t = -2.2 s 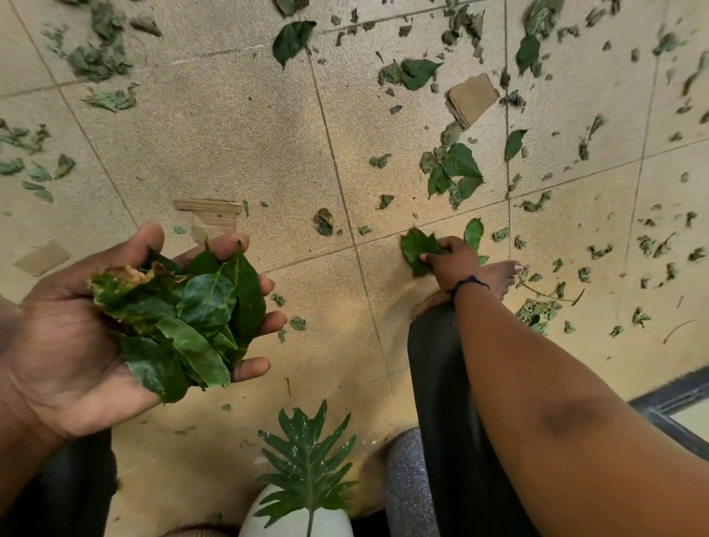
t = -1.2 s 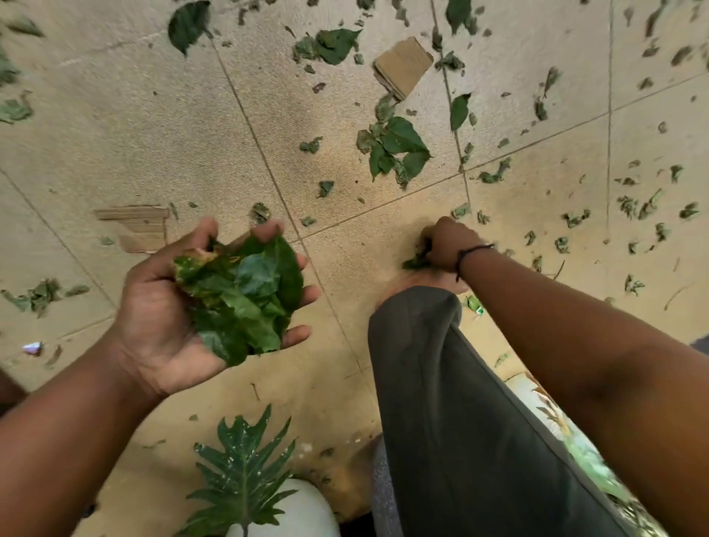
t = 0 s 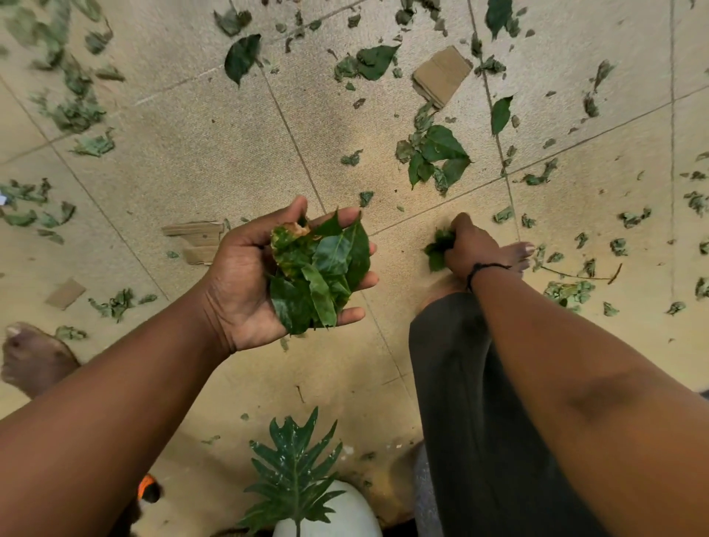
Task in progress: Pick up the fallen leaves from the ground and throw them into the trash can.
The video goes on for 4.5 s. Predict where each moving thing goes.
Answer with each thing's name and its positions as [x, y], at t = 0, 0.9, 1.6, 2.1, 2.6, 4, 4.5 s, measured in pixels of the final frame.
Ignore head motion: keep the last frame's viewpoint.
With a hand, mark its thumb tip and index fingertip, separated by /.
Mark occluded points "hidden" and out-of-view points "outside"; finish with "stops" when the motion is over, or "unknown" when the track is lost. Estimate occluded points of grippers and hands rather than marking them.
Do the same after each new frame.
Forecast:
bunch of green leaves: [318, 272] hidden hidden hidden hidden outside outside

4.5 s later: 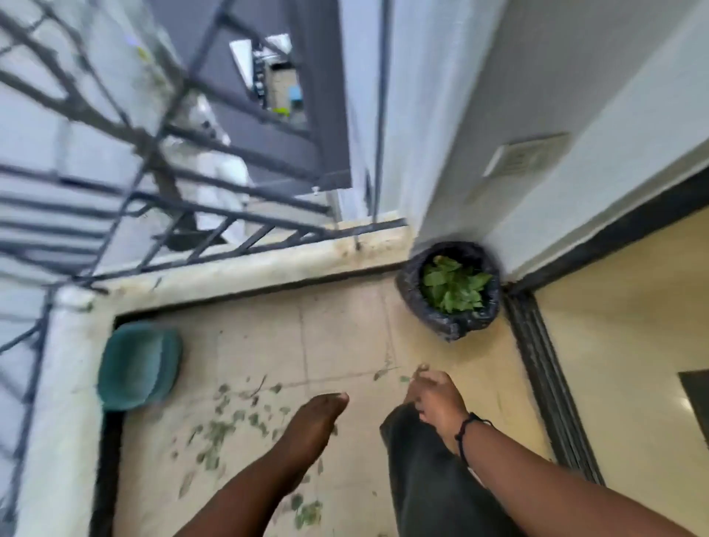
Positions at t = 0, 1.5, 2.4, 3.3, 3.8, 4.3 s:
left hand: [345, 396]/[350, 402] outside unknown
right hand: [406, 381]/[412, 379] outside unknown

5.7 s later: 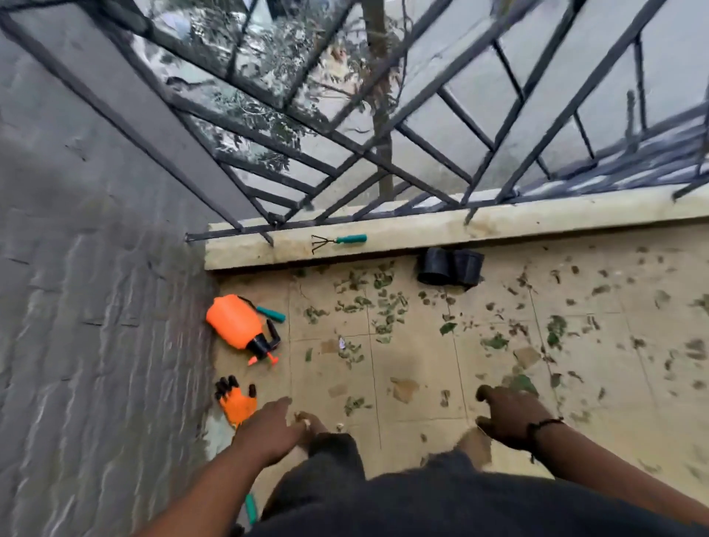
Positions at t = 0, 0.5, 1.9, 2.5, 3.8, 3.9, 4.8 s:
T-shaped torn cardboard piece: [403, 389] [403, 389] [368, 376] [361, 371] [284, 369] [282, 367] hidden
small tan cardboard piece: [338, 390] hidden [340, 384] [354, 378] [279, 371] [277, 369] hidden
cardboard piece with one black side: [329, 345] [329, 345] [329, 345] [329, 345] [329, 350] [329, 351] [312, 380]
left hand: [305, 421]/[289, 393] [350, 369]/[345, 353] [338, 393]/[332, 378] [349, 377]/[355, 360] [271, 352]/[288, 358] [270, 351]/[288, 354] [285, 382]/[292, 379]
right hand: [475, 415]/[476, 393] [450, 398]/[456, 393] [366, 382]/[372, 380] [362, 379]/[361, 379] [332, 348]/[333, 342] [331, 347]/[331, 340] [300, 374]/[296, 379]

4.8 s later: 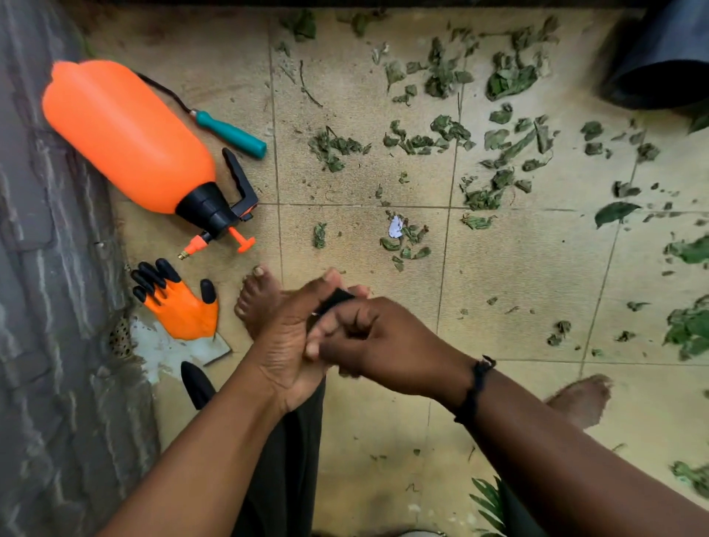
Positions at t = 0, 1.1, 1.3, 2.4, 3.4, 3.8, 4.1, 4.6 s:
T-shaped torn cardboard piece: hidden [323, 336] [310, 334] [321, 374] outside outside outside outside
cardboard piece with one black side: [336, 301] [328, 301] [306, 302] [325, 338] outside outside outside outside
white paper scrap: [395, 227] [407, 210] hidden hidden outside outside outside outside
small shiny wrapper scrap: [369, 357] [369, 357] [369, 357] [383, 339] outside outside outside outside
left hand: [273, 306]/[290, 296] [300, 232]/[335, 284] [275, 244]/[312, 281] [290, 277]/[343, 319] outside outside outside outside
right hand: [320, 327]/[307, 334] [407, 209]/[413, 220] [430, 230]/[435, 241] [380, 338]/[385, 341] outside outside outside outside

